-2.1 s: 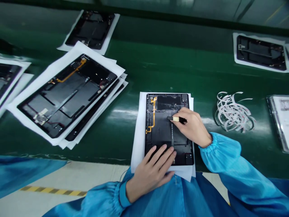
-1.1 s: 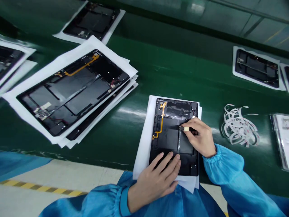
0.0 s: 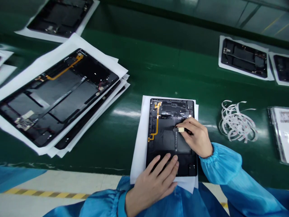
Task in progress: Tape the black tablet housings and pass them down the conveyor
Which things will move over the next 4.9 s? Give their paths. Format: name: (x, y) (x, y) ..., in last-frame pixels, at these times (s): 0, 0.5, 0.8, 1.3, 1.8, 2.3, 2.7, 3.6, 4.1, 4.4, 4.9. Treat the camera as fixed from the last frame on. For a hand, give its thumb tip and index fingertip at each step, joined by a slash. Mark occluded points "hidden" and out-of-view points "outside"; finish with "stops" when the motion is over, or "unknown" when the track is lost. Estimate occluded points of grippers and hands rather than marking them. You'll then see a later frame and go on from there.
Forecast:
black tablet housing on white sheet: (172, 137) (172, 137) (172, 137) (172, 137) (176, 147) (157, 27) (146, 15) stops
black pry tool with cream tape band: (183, 130) (192, 127) (192, 129) (201, 137) (199, 136) (201, 135) (211, 133) (212, 131) (212, 132) (211, 130) (209, 129)
left hand: (179, 183)/(178, 165) (179, 163)/(178, 134) (173, 133)/(175, 117) (144, 138)/(142, 139) (152, 138)/(145, 141) (141, 7)/(137, 4) (172, 62)/(173, 54) (184, 120)/(186, 119) (181, 122)/(181, 123) stops
right hand: (182, 128)/(175, 126) (187, 120)/(190, 111) (187, 121)/(187, 115) (195, 132)/(195, 129) (195, 131)/(194, 129) (199, 131)/(196, 131) (204, 130)/(202, 131) (198, 127)/(197, 127) (198, 126)/(196, 128) (195, 125)/(194, 126) (193, 125)/(192, 126)

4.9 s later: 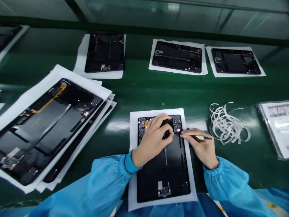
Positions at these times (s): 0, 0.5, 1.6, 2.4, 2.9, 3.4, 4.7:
black tablet housing on white sheet: (177, 57) (177, 57) (161, 60) outside (207, 57) (201, 60) (160, 164)
black tablet housing on white sheet: (235, 61) (235, 61) (235, 61) (235, 61) (235, 61) (255, 51) hidden
black pry tool with cream tape band: (198, 137) (202, 136) (200, 134) (199, 138) (203, 137) (204, 137) (215, 148)
left hand: (170, 133)/(171, 135) (170, 133)/(171, 135) (139, 52)/(135, 51) outside (194, 47)/(191, 49) (188, 52)/(185, 54) (155, 216)/(166, 199)
right hand: (183, 135)/(182, 136) (188, 134)/(187, 135) (188, 132)/(186, 134) (188, 135)/(186, 138) (190, 135)/(188, 137) (192, 134)/(190, 137) (203, 146)/(195, 142)

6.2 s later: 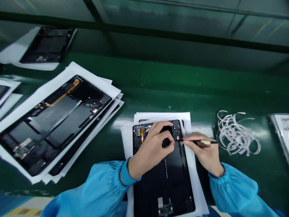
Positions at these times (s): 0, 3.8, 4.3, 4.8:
black pry tool with cream tape band: (203, 142) (208, 155) (241, 165) (181, 196)
right hand: (184, 141)/(185, 141) (207, 154)/(198, 147) (235, 164)/(227, 151) (188, 187)/(174, 177)

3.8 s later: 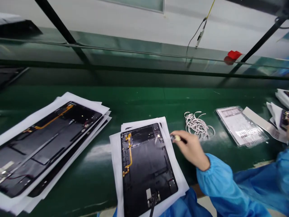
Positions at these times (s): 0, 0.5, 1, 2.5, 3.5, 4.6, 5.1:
black pry tool with cream tape band: (178, 139) (198, 140) (165, 178) (163, 176) (166, 137) (156, 150) (160, 146)
right hand: (177, 138)/(171, 136) (196, 140)/(190, 134) (171, 170)/(158, 166) (167, 173)/(157, 167) (161, 137)/(158, 135) (157, 149)/(149, 154) (150, 145)/(148, 149)

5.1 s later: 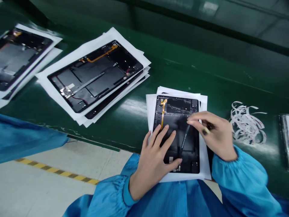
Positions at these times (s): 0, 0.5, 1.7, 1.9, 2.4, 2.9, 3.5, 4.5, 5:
black tablet housing on white sheet: (176, 134) (176, 134) (176, 134) (176, 134) (176, 134) (176, 134) (176, 134) (178, 40) (181, 20)
black pry tool with cream tape band: (206, 130) (187, 121) (187, 122) (187, 122) (185, 122) (198, 121) (187, 173) hidden hidden
left hand: (176, 156)/(175, 133) (174, 152)/(175, 133) (177, 149)/(180, 140) (181, 152)/(179, 140) (180, 152)/(179, 139) (177, 130)/(181, 118) (148, 138)/(149, 140) (161, 18)/(155, 7) (183, 34)/(182, 35)
right hand: (191, 123)/(188, 125) (186, 118)/(179, 117) (186, 117)/(179, 116) (186, 117)/(180, 116) (184, 117)/(178, 117) (192, 109)/(189, 108) (179, 159)/(177, 145) unknown

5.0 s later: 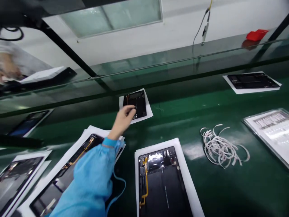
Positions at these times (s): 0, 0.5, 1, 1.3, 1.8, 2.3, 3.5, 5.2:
black pry tool with cream tape band: hidden (213, 175) (197, 171) (197, 170) (192, 167) (197, 166) hidden outside
left hand: (136, 110)/(138, 108) (171, 164)/(174, 158) (169, 165)/(171, 168) (169, 165)/(170, 167) (169, 167)/(171, 169) (169, 167)/(171, 169) outside outside

